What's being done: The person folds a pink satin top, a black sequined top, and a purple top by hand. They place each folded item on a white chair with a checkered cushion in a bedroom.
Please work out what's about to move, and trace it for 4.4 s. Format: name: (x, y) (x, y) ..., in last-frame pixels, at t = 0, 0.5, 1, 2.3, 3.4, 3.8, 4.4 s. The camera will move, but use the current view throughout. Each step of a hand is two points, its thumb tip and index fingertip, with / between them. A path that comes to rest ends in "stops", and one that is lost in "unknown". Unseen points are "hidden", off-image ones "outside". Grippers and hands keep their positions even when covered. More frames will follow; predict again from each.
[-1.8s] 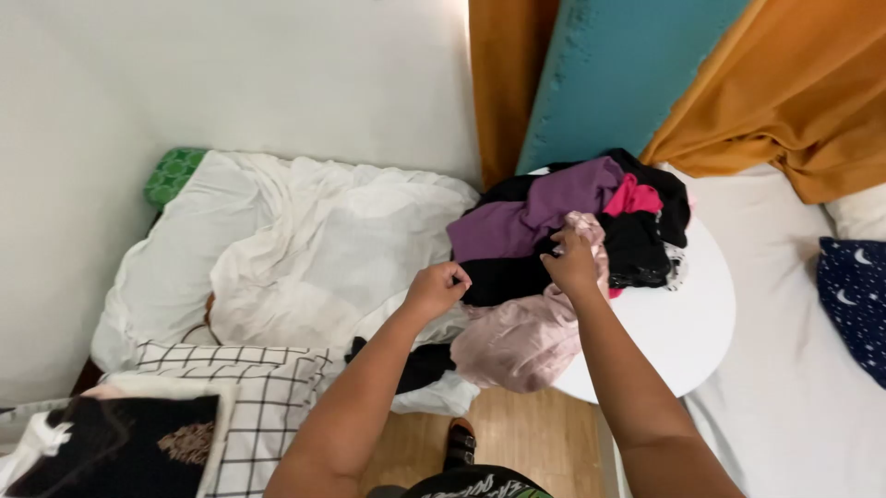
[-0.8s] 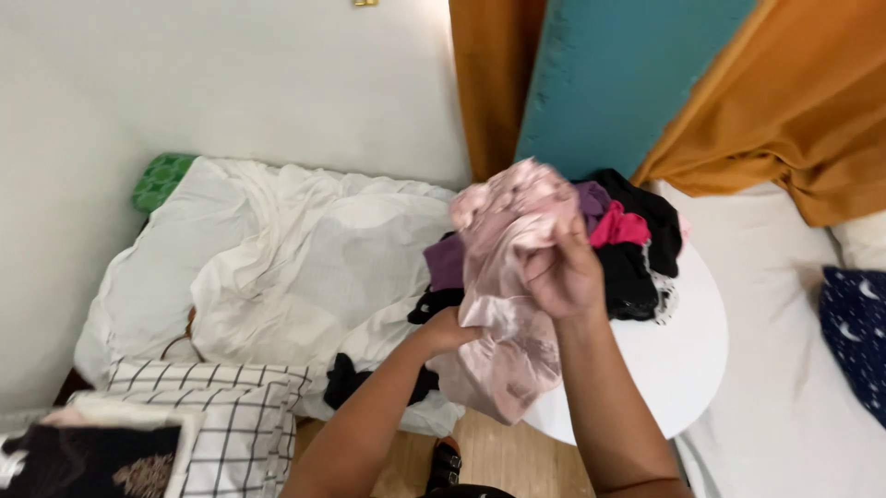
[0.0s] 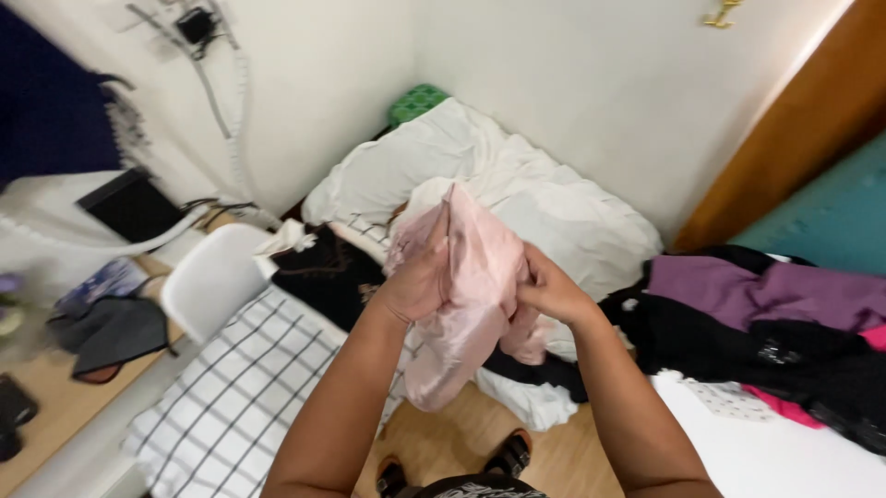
pink satin top: (464, 290) (375, 324) (330, 330) (385, 295) (291, 319) (272, 362) (74, 185)
left hand: (439, 241)/(455, 204) (313, 358)/(321, 335) (238, 309)/(236, 287) (381, 285)/(372, 241) (165, 247)/(211, 236) (142, 405)/(181, 343) outside
right hand: (514, 291)/(500, 247) (431, 227)/(424, 209) (349, 317)/(346, 300) (404, 273)/(408, 264) (398, 337)/(395, 281) (377, 276)/(365, 271) (271, 68)/(264, 42)

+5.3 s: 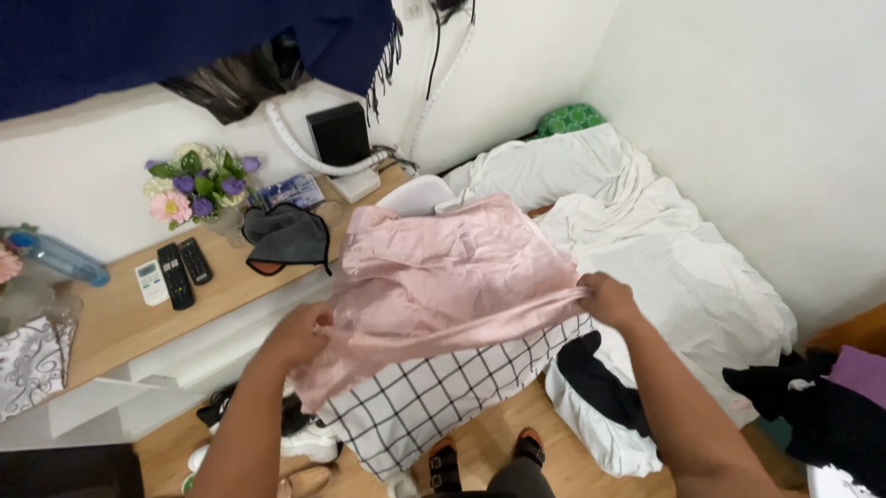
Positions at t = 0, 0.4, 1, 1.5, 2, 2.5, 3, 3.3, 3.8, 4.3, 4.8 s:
left hand: (325, 342)/(333, 318) (346, 313)/(347, 314) (354, 358)/(317, 349) (342, 321)/(348, 279) (340, 300)/(347, 272) (340, 337)/(304, 334) (309, 355)/(293, 349) (331, 350)/(299, 335) (355, 342)/(349, 320) (343, 297)/(331, 290) (355, 304)/(347, 297)
right hand: (584, 303)/(581, 289) (591, 271)/(589, 265) (575, 295)/(577, 297) (616, 281)/(614, 277) (607, 309)/(605, 291) (510, 324)/(518, 296) (517, 316)/(514, 289) (519, 315)/(514, 293) (510, 308)/(511, 305) (516, 299)/(518, 278) (412, 296)/(413, 287)

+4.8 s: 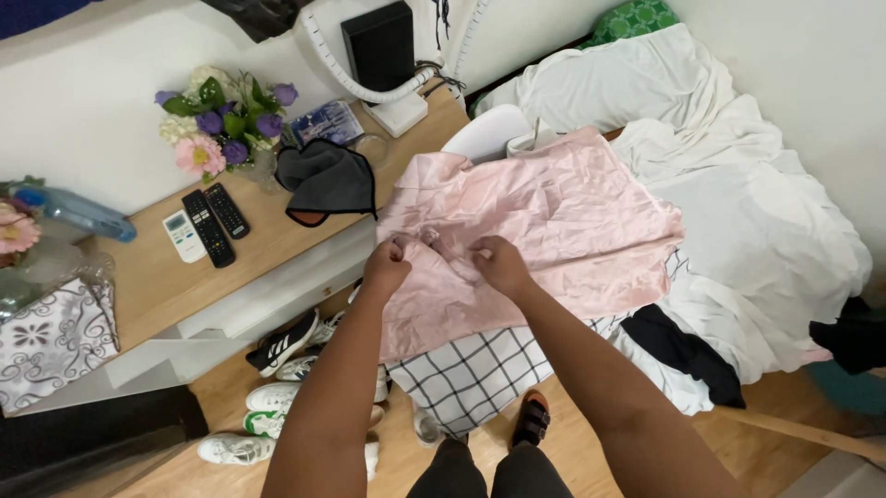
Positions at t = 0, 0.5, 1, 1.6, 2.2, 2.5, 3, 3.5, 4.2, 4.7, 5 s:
left hand: (405, 263)/(397, 255) (400, 250)/(395, 250) (380, 252)/(375, 220) (442, 322)/(439, 256) (413, 276)/(403, 258) (424, 298)/(407, 239) (420, 259)/(412, 252) (434, 295)/(426, 295) (382, 198)/(370, 181) (406, 198)/(394, 194) (399, 199)/(389, 196)
right hand: (474, 257)/(473, 246) (429, 233)/(423, 220) (454, 241)/(456, 227) (602, 287)/(616, 272) (610, 236)/(617, 232) (554, 256)/(553, 240) (456, 286)/(448, 260) (492, 269)/(490, 262) (601, 171)/(593, 159) (590, 158)/(593, 150) (610, 158)/(611, 148)

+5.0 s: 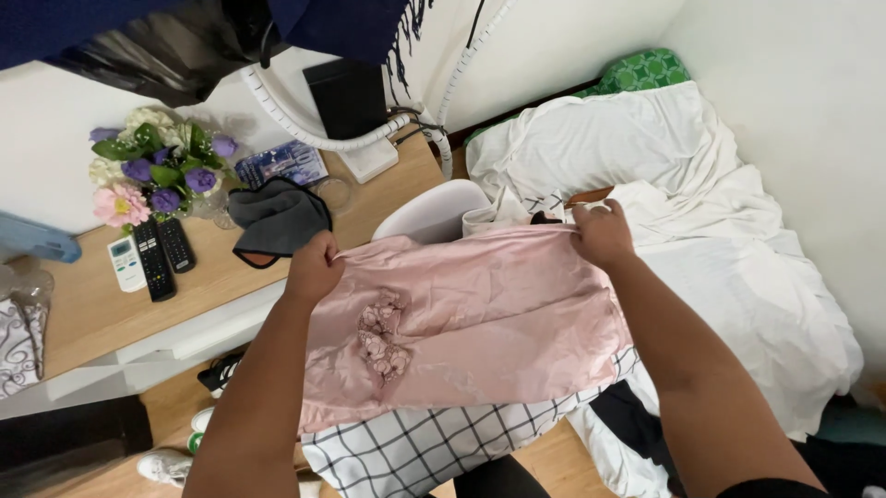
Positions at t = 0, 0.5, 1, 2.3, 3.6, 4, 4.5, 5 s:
pink satin top: (464, 321) (465, 341) (476, 340) (477, 344) (444, 350) (452, 352) (441, 332) (443, 319)
left hand: (341, 259)/(329, 256) (345, 339)/(340, 325) (374, 323)/(350, 311) (369, 389)/(371, 363) (333, 371)/(333, 342) (421, 376)/(438, 357) (502, 377)/(509, 324) (506, 370)/(509, 317)
right hand: (577, 234)/(580, 223) (632, 303)/(628, 297) (575, 338)/(580, 313) (421, 374)/(413, 332) (461, 357)/(476, 330) (589, 345)/(621, 351) (574, 314)/(593, 314) (578, 308)/(571, 298)

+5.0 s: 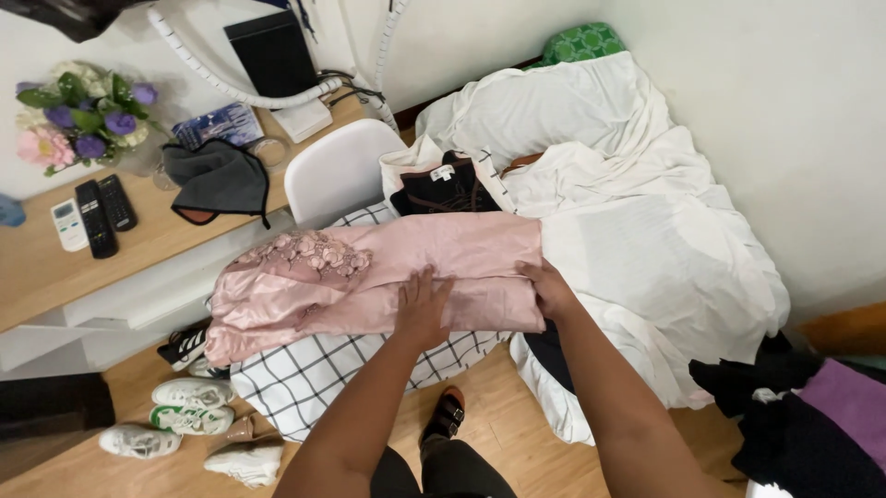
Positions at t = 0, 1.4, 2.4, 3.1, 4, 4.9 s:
pink satin top: (381, 281) (335, 306) (342, 294) (359, 314) (501, 209) (484, 231)
left hand: (446, 331)/(449, 276) (278, 293)/(291, 277) (302, 317)/(305, 303) (313, 257)/(359, 248) (441, 214)/(476, 207) (390, 178)/(431, 171)
right hand: (517, 264)/(514, 256) (302, 312)/(292, 292) (370, 289)/(379, 281) (402, 360)/(381, 360) (589, 276)/(580, 261) (536, 287)/(543, 279)

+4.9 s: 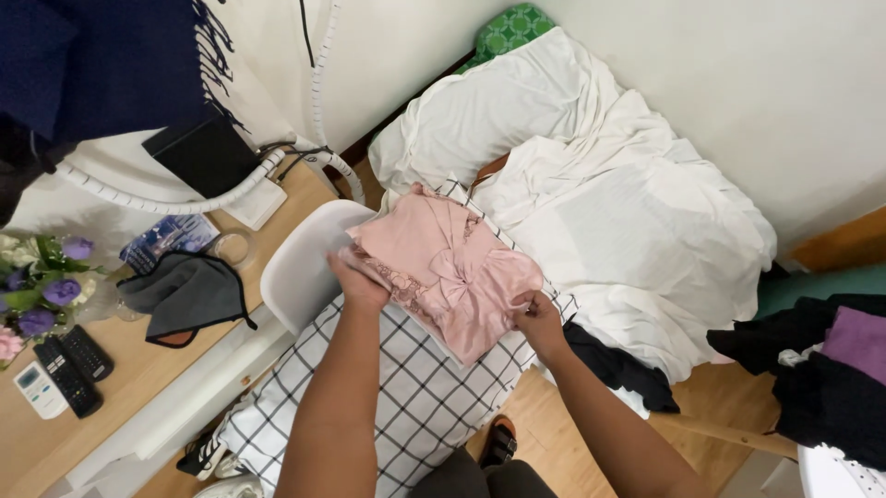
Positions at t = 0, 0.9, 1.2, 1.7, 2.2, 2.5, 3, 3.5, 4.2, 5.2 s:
pink satin top: (443, 270) (472, 284) (487, 275) stops
black sequined top: outside outside outside outside outside outside outside outside (852, 414) (477, 435)
left hand: (330, 248)/(372, 227) (425, 289)/(425, 267) (514, 314)/(520, 310) (710, 365)/(720, 362) (883, 425)/outside outside outside outside (829, 342)/(818, 322) (385, 443)/(393, 417)
right hand: (510, 313)/(515, 303) (549, 318)/(560, 310) (618, 325)/(622, 330) (867, 403)/(860, 404) outside outside outside outside (847, 374)/(839, 357) (595, 351)/(579, 335)

